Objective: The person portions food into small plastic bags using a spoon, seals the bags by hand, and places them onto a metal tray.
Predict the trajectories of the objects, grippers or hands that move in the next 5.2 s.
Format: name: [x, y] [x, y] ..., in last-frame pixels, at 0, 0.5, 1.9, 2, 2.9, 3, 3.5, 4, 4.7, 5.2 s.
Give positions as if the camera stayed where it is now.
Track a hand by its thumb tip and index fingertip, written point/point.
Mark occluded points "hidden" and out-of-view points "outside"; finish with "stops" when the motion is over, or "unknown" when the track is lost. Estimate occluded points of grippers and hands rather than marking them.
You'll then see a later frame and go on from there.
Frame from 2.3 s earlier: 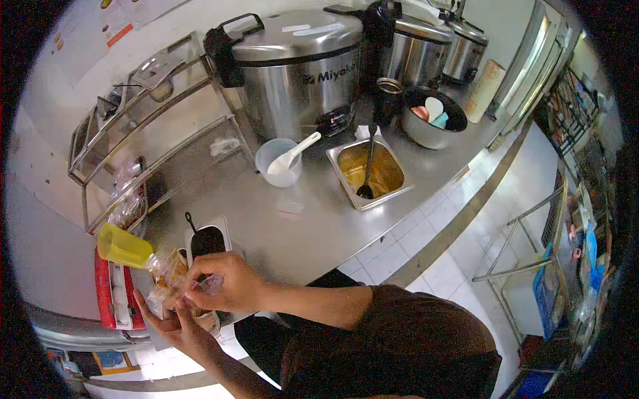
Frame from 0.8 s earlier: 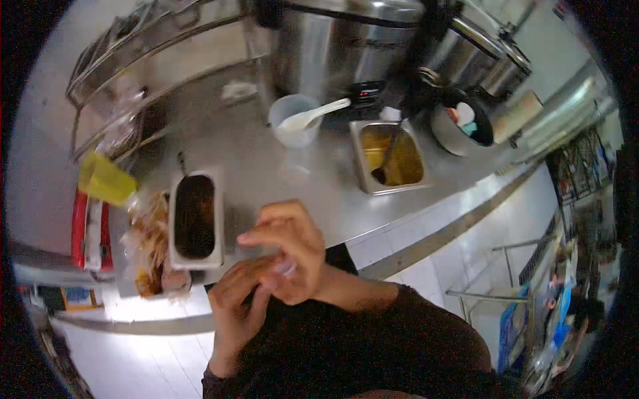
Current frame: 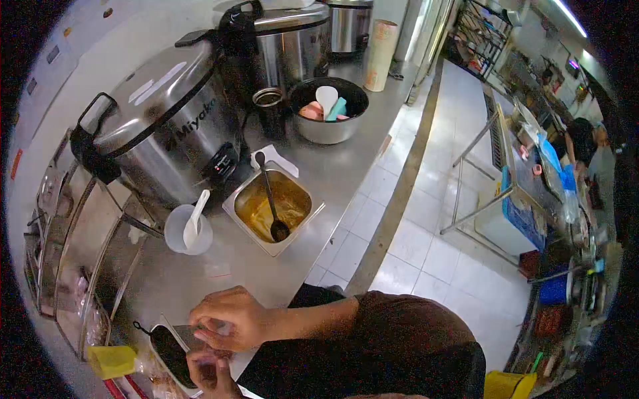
black long-handled spoon: [151, 334] [151, 334] [151, 334] [151, 334] [151, 334] [151, 334] [151, 334] [151, 334] [165, 348] [178, 361]
small clear zip bag: hidden hidden hidden [181, 394] [195, 386] [193, 384] outside outside outside outside
bunch of empty clear zip bags: [220, 328] [207, 398] hidden hidden hidden hidden hidden hidden hidden hidden
left hand: [218, 356]/[212, 353] [186, 389]/[186, 386] outside outside [212, 394]/[203, 394] [214, 392]/[202, 392] outside outside/[177, 397] outside/[164, 396] outside/[155, 398]
right hand: [200, 333]/[194, 320] outside/[183, 396] [176, 377]/[173, 374] [172, 378]/[168, 374] [187, 383]/[181, 380] [186, 380]/[181, 377] outside outside [157, 351]/[157, 348] [166, 358]/[171, 359]

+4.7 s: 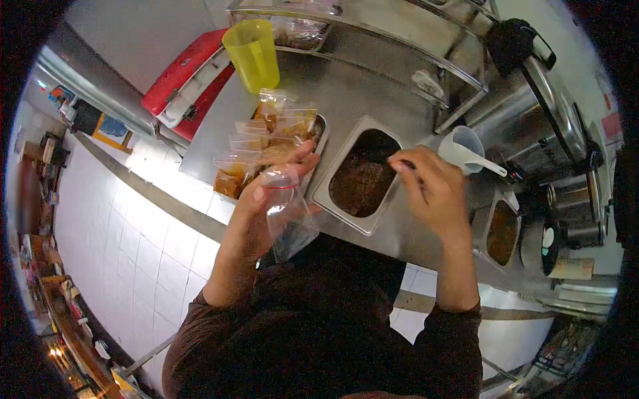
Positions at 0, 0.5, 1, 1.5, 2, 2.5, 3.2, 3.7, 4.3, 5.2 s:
black long-handled spoon: [391, 166] [378, 186] [368, 196] [378, 200] [385, 198] [400, 187] [442, 107] [443, 81] [465, 149] [463, 160]
small clear zip bag: [288, 217] [282, 208] [283, 202] [287, 205] [287, 210] [290, 182] [339, 152] [362, 157] [357, 153] [337, 157]
bunch of empty clear zip bags: hidden hidden hidden [401, 237] [414, 241] [424, 240] [501, 152] [518, 138] [542, 210] [505, 236]
left hand: [256, 187]/[306, 168] [246, 176]/[299, 154] [232, 180]/[291, 158] [239, 178]/[295, 159] [240, 180]/[300, 155] [311, 194]/[284, 151] [356, 169]/[339, 116] [380, 164]/[354, 91] [374, 159]/[345, 90] [366, 156]/[330, 94]
right hand: [401, 162]/[401, 159] [401, 178]/[393, 183] [383, 196]/[378, 198] [407, 188]/[390, 195] [438, 192]/[418, 197] [454, 197]/[439, 196] [516, 89]/[496, 91] [517, 31]/[489, 53] [539, 213]/[532, 177] [553, 187]/[527, 179]

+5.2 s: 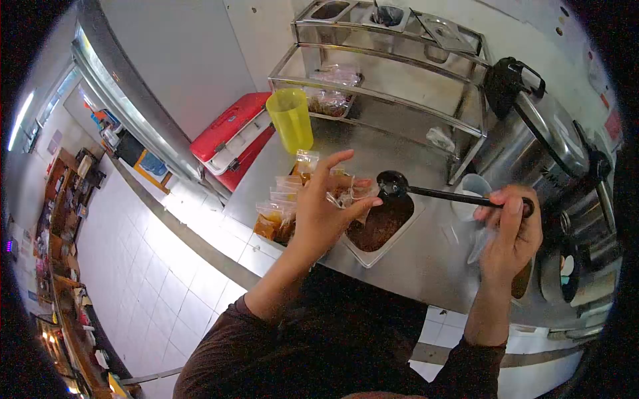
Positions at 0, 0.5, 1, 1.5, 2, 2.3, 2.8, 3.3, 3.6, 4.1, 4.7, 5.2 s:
black long-handled spoon: [451, 197] [430, 209] hidden hidden hidden [391, 188] stops
small clear zip bag: [354, 202] [359, 203] [353, 189] [451, 239] [432, 279] [375, 306] [297, 325] [271, 209] [275, 223] hidden hidden hidden
bunch of empty clear zip bags: [480, 244] [463, 232] hidden hidden hidden [395, 348] [332, 335] [333, 310] hidden hidden hidden hidden
left hand: [376, 201]/[349, 156] [375, 201]/[353, 157] [369, 202]/[349, 160] [450, 231]/[438, 187] [421, 267]/[413, 220] [360, 284]/[313, 246] [291, 317]/[254, 270] [275, 197]/[244, 169] [287, 241]/[269, 208] [259, 360]/[256, 343] [312, 393]/[308, 368] [415, 319]/[416, 308]
right hand: [514, 195]/[494, 196] [471, 200]/[465, 192] [430, 209]/[442, 173] [462, 274]/[487, 255] [465, 294]/[460, 281] [400, 300]/[402, 295] [301, 321]/[304, 318] [312, 294]/[318, 268] [322, 300]/[326, 281] [203, 345]/[194, 330] [301, 366]/[310, 335] [465, 273]/[469, 255]

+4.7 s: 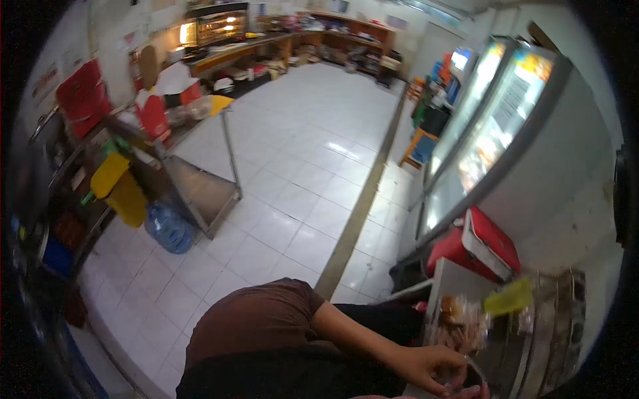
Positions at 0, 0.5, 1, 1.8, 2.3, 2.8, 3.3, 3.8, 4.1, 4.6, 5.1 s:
small clear zip bag: hidden outside [466, 394] [470, 382] outside outside [476, 396] [476, 391] [475, 384] [465, 377] [481, 352]
left hand: [450, 396]/[452, 386] outside [463, 395]/[466, 387] [465, 380]/[469, 371] outside outside [469, 394]/[473, 388] [462, 389]/[473, 384] [465, 385]/[475, 380] [463, 379]/[473, 369] [477, 363]/[485, 351]
right hand: [476, 383]/[480, 379] outside [463, 398]/[470, 397] [464, 386]/[467, 383] outside outside [476, 397]/[476, 397] [472, 391]/[476, 388] [475, 386]/[480, 384] [453, 390]/[460, 388] [496, 389]/[494, 394]

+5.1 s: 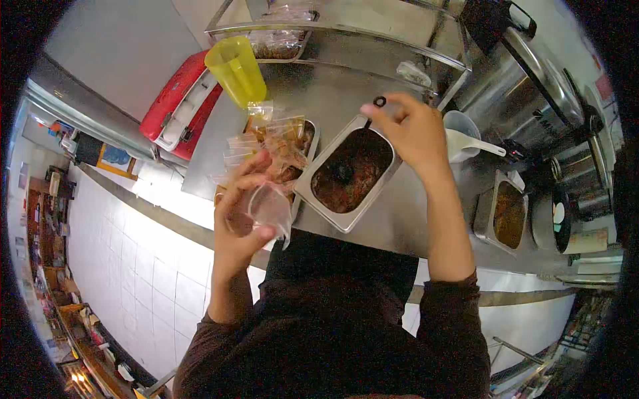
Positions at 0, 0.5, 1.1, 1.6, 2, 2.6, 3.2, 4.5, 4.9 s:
black long-handled spoon: [360, 138] [380, 162] [372, 193] [382, 149] [363, 170] [373, 170] [356, 180] [395, 175] [423, 148]
small clear zip bag: [268, 211] [249, 191] [241, 194] [240, 189] [241, 187] [243, 190] [246, 193] [263, 198] [304, 176]
bunch of empty clear zip bags: hidden [417, 195] hidden hidden hidden [413, 206] hidden [432, 224] [466, 205]
left hand: [287, 231]/[275, 184] [201, 186]/[251, 144] [191, 189]/[243, 148] [194, 181]/[244, 147] [193, 179]/[246, 145] unknown
right hand: [380, 110]/[391, 109] [398, 147]/[392, 150] [387, 214]/[377, 204] [395, 136]/[393, 142] [374, 158]/[364, 165] [408, 152]/[393, 161] [365, 176]/[364, 175] [446, 170]/[434, 169] [488, 144]/[472, 141]

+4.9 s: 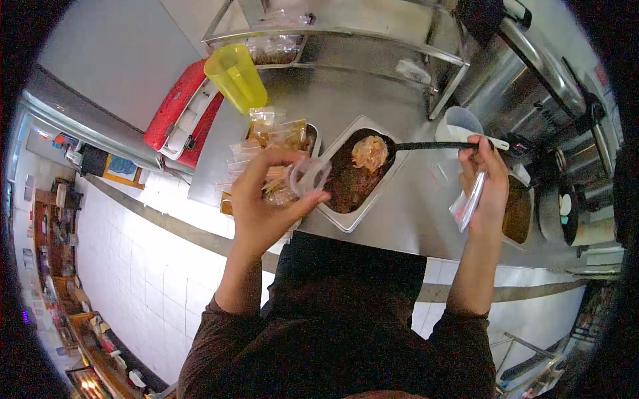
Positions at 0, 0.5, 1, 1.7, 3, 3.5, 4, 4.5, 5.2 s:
black long-handled spoon: [424, 146] [432, 92] [432, 111] [471, 108] [364, 126] [364, 126] [364, 126] [364, 126] hidden
small clear zip bag: [306, 180] [329, 148] [340, 151] [334, 152] [352, 177] [359, 185] [322, 222] [251, 160] hidden
bunch of empty clear zip bags: [469, 201] [504, 144] [492, 189] [521, 203] [391, 230] [391, 244] [374, 266] [395, 282] hidden
left hand: [324, 195]/[297, 159] [352, 167]/[328, 127] [359, 157]/[328, 119] [353, 157]/[326, 120] [332, 163]/[327, 141] [357, 187]/[337, 139] [310, 231]/[282, 182] [256, 155]/[244, 126] [155, 272]/[161, 253]
right hand: [489, 138]/[473, 136] [499, 56]/[481, 61] [500, 81]/[476, 91] [574, 124]/[548, 119] [378, 164]/[376, 156] [375, 179]/[382, 176] [354, 207]/[356, 192] [384, 223]/[383, 215] [116, 244]/[127, 234]

